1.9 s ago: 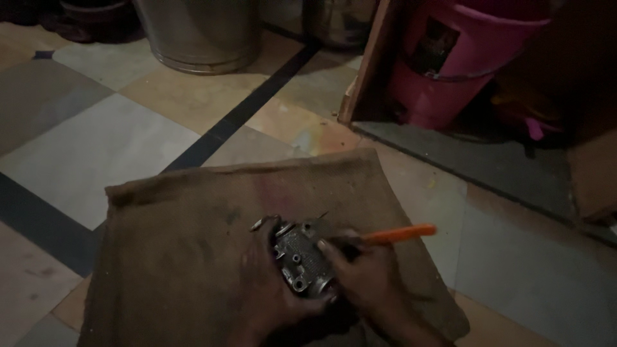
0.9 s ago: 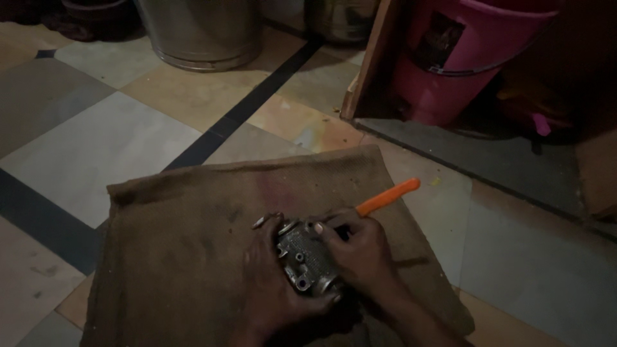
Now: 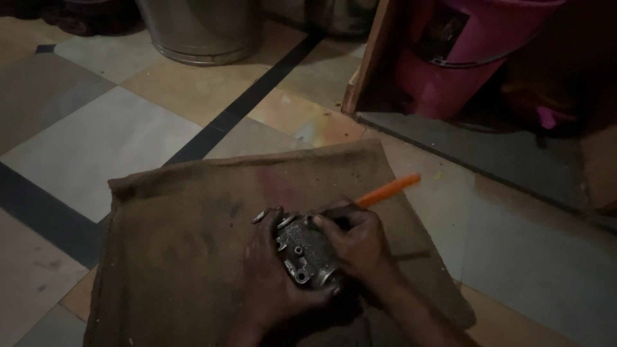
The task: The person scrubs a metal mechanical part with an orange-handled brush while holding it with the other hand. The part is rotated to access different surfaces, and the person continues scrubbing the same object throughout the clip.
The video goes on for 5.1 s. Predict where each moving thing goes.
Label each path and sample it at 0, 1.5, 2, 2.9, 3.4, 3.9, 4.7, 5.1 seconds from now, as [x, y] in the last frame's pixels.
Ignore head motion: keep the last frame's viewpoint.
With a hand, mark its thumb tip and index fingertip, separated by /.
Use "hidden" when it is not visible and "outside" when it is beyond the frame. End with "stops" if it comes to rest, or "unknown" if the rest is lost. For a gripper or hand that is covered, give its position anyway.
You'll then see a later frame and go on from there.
orange-handled brush tool: [368, 200] [363, 204] [371, 204] [360, 204] [361, 202] [365, 204] [359, 200] [472, 193]
right hand: [316, 220]/[315, 219] [312, 222]/[313, 220] [312, 220]/[314, 218] [312, 226]/[313, 225] [313, 221]/[314, 218] [310, 222]/[311, 219] [306, 222]/[306, 218] [400, 208]/[405, 209]

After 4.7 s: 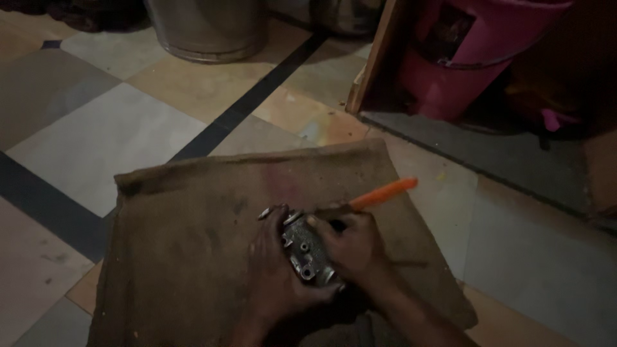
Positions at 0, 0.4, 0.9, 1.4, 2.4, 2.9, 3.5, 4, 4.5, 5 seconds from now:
orange-handled brush tool: [363, 201] [477, 196] [402, 239] [394, 257] [397, 248] [383, 221] [382, 216] [391, 226] [391, 220] [395, 234]
right hand: [310, 223]/[311, 219] [404, 211]/[410, 211] [343, 244]/[337, 234] [329, 262]/[325, 249] [334, 250]/[335, 243] [336, 249]/[340, 248] [332, 245]/[333, 242] [332, 245]/[338, 242] [338, 241]/[343, 238] [338, 244]/[342, 244]

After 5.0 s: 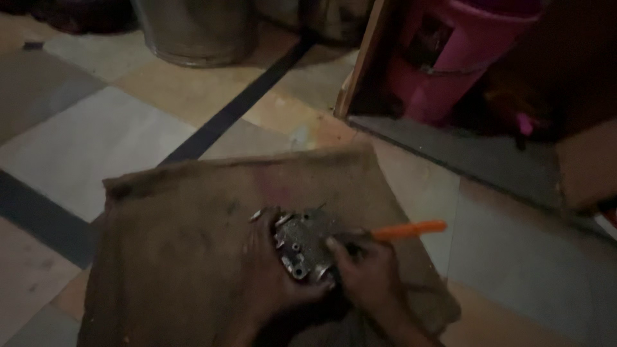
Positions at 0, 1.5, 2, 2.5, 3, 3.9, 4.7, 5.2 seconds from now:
orange-handled brush tool: [386, 233] [434, 228] [381, 235] [376, 220] [375, 227] [371, 244] [363, 263] [378, 236]
right hand: [331, 244]/[334, 243] [369, 239]/[375, 237] [337, 255]/[341, 261] [338, 242]/[333, 246] [323, 241]/[329, 229] [323, 264]/[322, 256] [320, 261]/[318, 246] [323, 256]/[324, 252]

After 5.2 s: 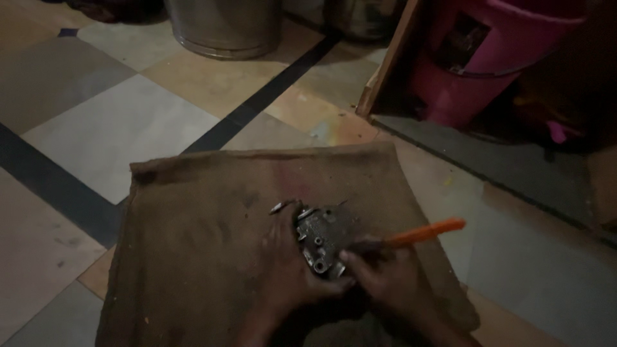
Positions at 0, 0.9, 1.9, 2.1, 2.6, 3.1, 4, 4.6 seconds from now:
grey metal mechanical part: [326, 241] [326, 242] [326, 242] [331, 244] [343, 253] [330, 254] stops
orange-handled brush tool: [402, 239] [389, 233] [372, 230] [436, 216] [428, 230] [389, 223] [392, 217] [391, 218]
left hand: [347, 282]/[293, 205] [345, 282]/[294, 205] [343, 283]/[293, 206] [338, 285]/[298, 207] [360, 291]/[308, 214] [354, 280]/[297, 214] stops
right hand: [344, 256]/[344, 252] [337, 261]/[336, 255] [343, 272]/[338, 260] [380, 231]/[375, 228] [372, 226]/[365, 223] [342, 229]/[343, 224] stops

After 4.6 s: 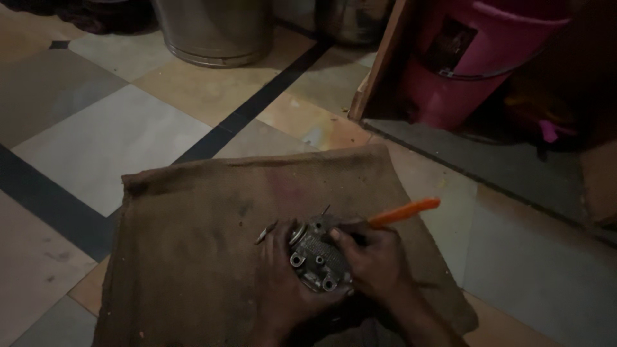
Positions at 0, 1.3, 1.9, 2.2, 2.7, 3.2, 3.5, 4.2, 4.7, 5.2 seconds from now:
orange-handled brush tool: [382, 220] [377, 213] [382, 215] [382, 213] [382, 211] [367, 220] [378, 209] [387, 206] [374, 212] [373, 210]

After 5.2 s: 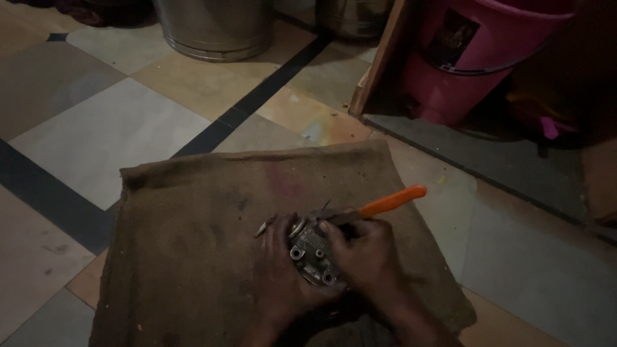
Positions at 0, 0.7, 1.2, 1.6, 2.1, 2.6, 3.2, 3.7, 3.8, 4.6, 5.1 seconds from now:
orange-handled brush tool: [372, 208] [388, 202] [375, 206] [387, 205] [377, 206] [355, 223] [368, 214] [370, 213] [384, 203] [363, 232] [401, 204]
right hand: [326, 231]/[328, 229] [334, 219]/[338, 224] [329, 229]/[329, 228] [335, 221]/[333, 219] [331, 223]/[329, 221] [326, 228]/[325, 222] [331, 220]/[330, 213] [334, 223]/[333, 220] [337, 226]/[339, 227] [338, 235]/[327, 221] [341, 222]/[340, 224]

